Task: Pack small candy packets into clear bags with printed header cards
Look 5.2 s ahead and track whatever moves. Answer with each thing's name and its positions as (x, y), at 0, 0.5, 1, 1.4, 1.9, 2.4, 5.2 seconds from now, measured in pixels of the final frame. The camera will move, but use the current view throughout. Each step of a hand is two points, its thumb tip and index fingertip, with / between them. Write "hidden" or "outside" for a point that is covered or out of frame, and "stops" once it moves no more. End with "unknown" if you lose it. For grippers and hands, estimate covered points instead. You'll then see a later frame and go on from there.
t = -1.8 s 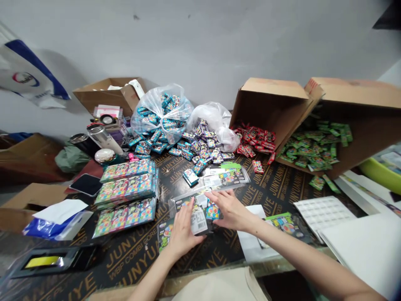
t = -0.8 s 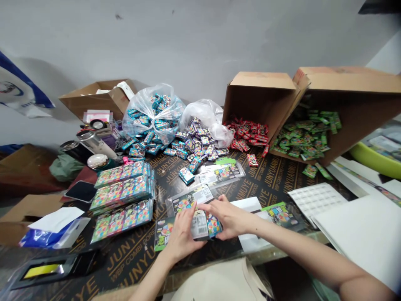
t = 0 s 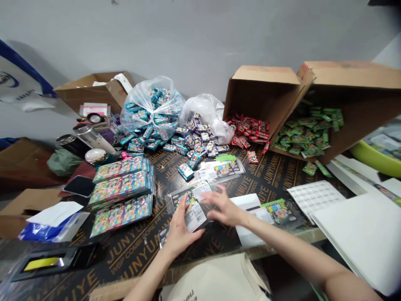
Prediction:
clear bag with printed header card: (185, 224) (181, 228) (179, 226) (180, 220) (190, 213) (187, 222) hidden
purple candy packets: hidden (217, 151) (216, 182) (211, 203) (214, 205) hidden hidden
left hand: (199, 227)/(185, 196) (196, 230)/(192, 202) (197, 228)/(188, 198) (199, 223)/(187, 191) (202, 218)/(189, 189) (201, 225)/(196, 197) unknown
right hand: (208, 206)/(202, 189) (216, 153)/(216, 150) (221, 190)/(211, 174) (215, 214)/(203, 193) (214, 218)/(208, 193) (252, 162)/(251, 156) (307, 102)/(305, 108)

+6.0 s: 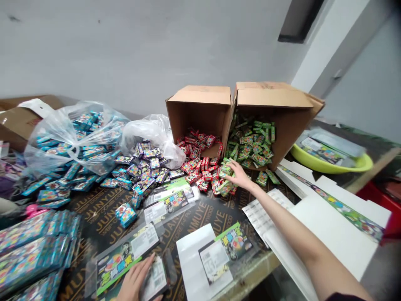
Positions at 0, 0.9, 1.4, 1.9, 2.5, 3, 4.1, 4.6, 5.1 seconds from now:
handful of green candy packets: (225, 177) (227, 185) stops
green candy packets: hidden (139, 297) outside (161, 288) hidden hidden hidden hidden hidden
white sticker sheet: (200, 263) (200, 263) (200, 263) (200, 263) (200, 263) (200, 263) (205, 263) outside (184, 262)
right hand: (227, 175)/(226, 165) outside/(140, 259) outside/(141, 267) outside/(162, 257) (132, 263)/(148, 236) (130, 280)/(133, 271) (203, 233)/(206, 230) (175, 283)/(175, 281) (185, 265)/(185, 257)

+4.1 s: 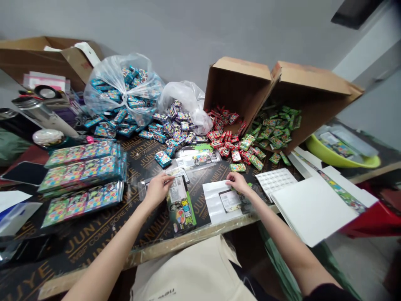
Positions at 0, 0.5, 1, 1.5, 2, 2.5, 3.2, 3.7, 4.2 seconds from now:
white sticker sheet: (221, 201) (224, 216) (213, 192) (218, 208) (203, 205) (229, 201) stops
spare bag with printed header card: (238, 199) (238, 199) (238, 199) (238, 199) (241, 200) (240, 192) stops
left hand: (174, 182)/(177, 180) (219, 201)/(220, 190) (207, 190)/(204, 181) (211, 195)/(208, 191) (193, 188)/(190, 190) (218, 188)/(216, 187) (211, 186)/(208, 181) stops
right hand: (226, 179)/(228, 179) (222, 186)/(219, 188) (221, 186)/(219, 183) (221, 191)/(223, 191) (238, 195)/(240, 189) (237, 183)/(239, 183) (224, 183)/(223, 178) (214, 184)/(213, 183) (220, 181)/(216, 172)

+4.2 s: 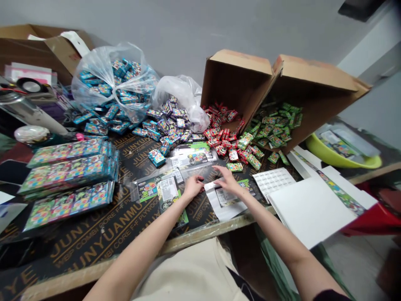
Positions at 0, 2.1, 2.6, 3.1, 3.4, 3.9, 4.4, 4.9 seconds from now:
clear bag with printed header card: (172, 201) (172, 201) (172, 201) (173, 212) (177, 212) (171, 218) (172, 213) (176, 187)

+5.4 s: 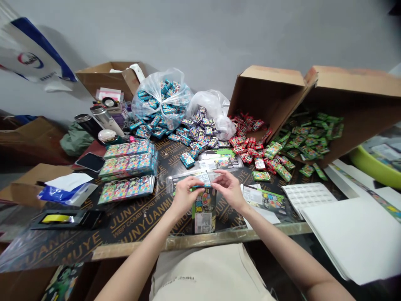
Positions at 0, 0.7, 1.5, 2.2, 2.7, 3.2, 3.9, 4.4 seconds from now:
clear bag with printed header card: (204, 209) (202, 209) (158, 199) (124, 188) stops
clear bag with printed header card: (187, 181) (187, 181) (191, 182) (190, 193) (198, 205) (196, 207) (204, 193) (209, 210)
left hand: (204, 189)/(206, 187) (198, 192)/(199, 192) (166, 201)/(169, 189) (188, 185)/(194, 179) (207, 198)/(212, 193) (203, 192)/(206, 193) (204, 199)/(204, 193) (204, 186)/(207, 184)
right hand: (213, 185)/(214, 173) (200, 184)/(204, 187) (198, 188)/(197, 170) (199, 188)/(204, 188) (206, 197)/(212, 187) (211, 185)/(212, 168) (211, 196)/(206, 187) (216, 183)/(214, 182)

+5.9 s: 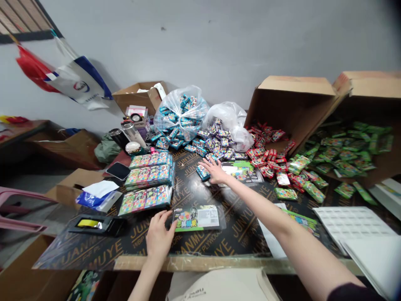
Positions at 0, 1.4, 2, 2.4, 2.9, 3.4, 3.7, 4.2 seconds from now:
clear bag with printed header card: (195, 218) (203, 216) (208, 214) (203, 208) (199, 211) (198, 219) stops
blue candy packets: (203, 171) (230, 214) (233, 212) hidden hidden hidden hidden hidden
purple candy packets: hidden hidden hidden hidden (224, 148) (224, 196) (231, 203) (224, 211)
left hand: (177, 218)/(174, 210) (213, 228)/(211, 195) (215, 230)/(215, 195) (212, 221)/(208, 190) (214, 218)/(211, 195) (226, 199)/(225, 199) (229, 205)/(228, 204) (226, 208)/(230, 207)
right hand: (211, 180)/(200, 164) (232, 229)/(230, 197) (235, 227)/(227, 197) (228, 189)/(225, 175) (224, 154)/(221, 152) (228, 215)/(230, 181) (231, 218)/(231, 185) (230, 226)/(229, 194)

